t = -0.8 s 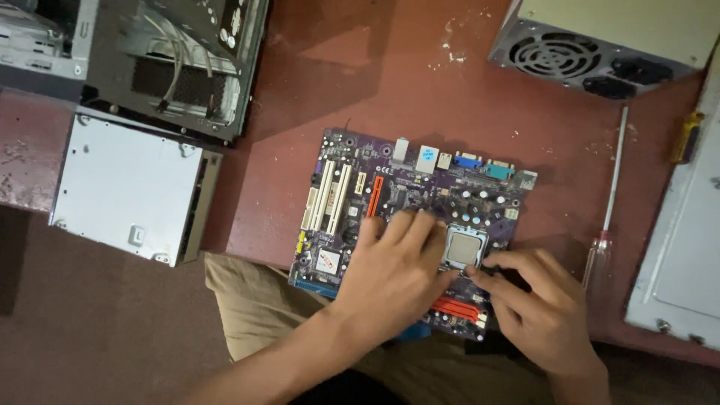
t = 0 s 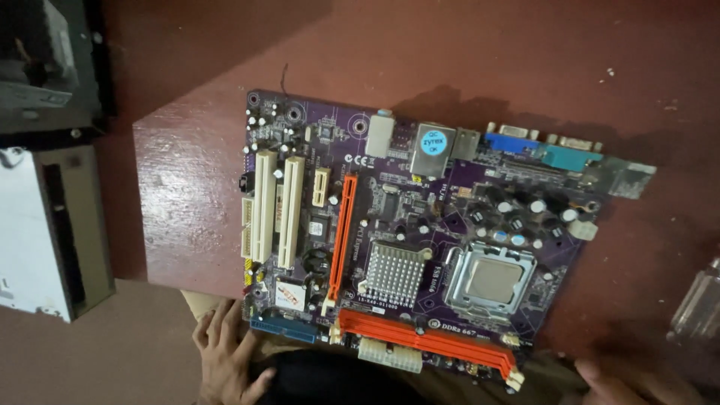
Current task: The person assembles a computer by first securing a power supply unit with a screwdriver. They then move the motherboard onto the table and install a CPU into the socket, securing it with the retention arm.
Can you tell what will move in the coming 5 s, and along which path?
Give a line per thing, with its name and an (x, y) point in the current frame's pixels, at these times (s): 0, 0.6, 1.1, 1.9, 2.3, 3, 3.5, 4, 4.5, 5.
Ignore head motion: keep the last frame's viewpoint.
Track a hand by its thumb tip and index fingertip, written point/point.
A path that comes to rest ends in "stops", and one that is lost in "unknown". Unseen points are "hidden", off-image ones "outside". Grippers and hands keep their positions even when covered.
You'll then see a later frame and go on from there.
silver coin cell battery: hidden hidden hidden hidden hidden (370, 182) (480, 304) (470, 361) (454, 334) (394, 227)
left hand: (274, 371)/(267, 314) (275, 370)/(265, 321) (275, 367)/(265, 319) (284, 303)/(286, 290) (304, 335)/(301, 285) (272, 267)/(289, 234) (285, 378)/(314, 350) outside outside (276, 347)/(299, 343)
right hand: outside/(579, 355) outside/(585, 357) (570, 402)/(587, 356) (577, 381)/(571, 381) outside (383, 195)/(356, 157) (631, 287)/(583, 271) (587, 343)/(557, 299) (489, 376)/(438, 311) (368, 325)/(363, 319)

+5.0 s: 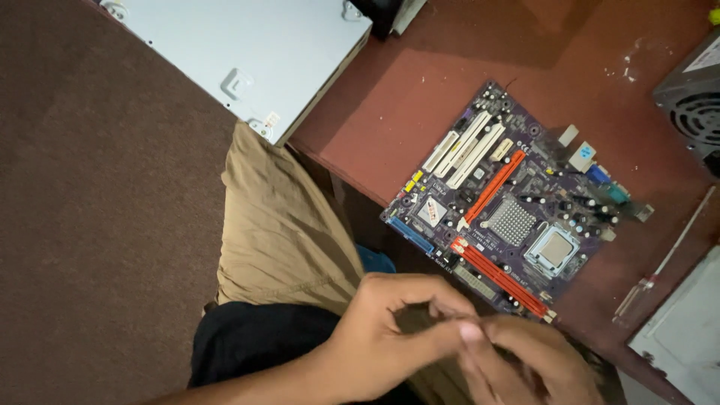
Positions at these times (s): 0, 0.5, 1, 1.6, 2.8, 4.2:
silver coin cell battery: (513, 277) (486, 214) (468, 200) (468, 199) (464, 200) (457, 211)
left hand: (480, 328)/(475, 332) (453, 249)/(455, 227) (457, 265)/(457, 212) (454, 263)/(461, 204) (463, 262)/(459, 205) (455, 220)/(453, 203)
right hand: (466, 341)/(465, 335) (486, 226)/(484, 203) (468, 207)/(471, 203) (506, 228)/(466, 198) (499, 228)/(474, 205) (585, 318)/(574, 304)

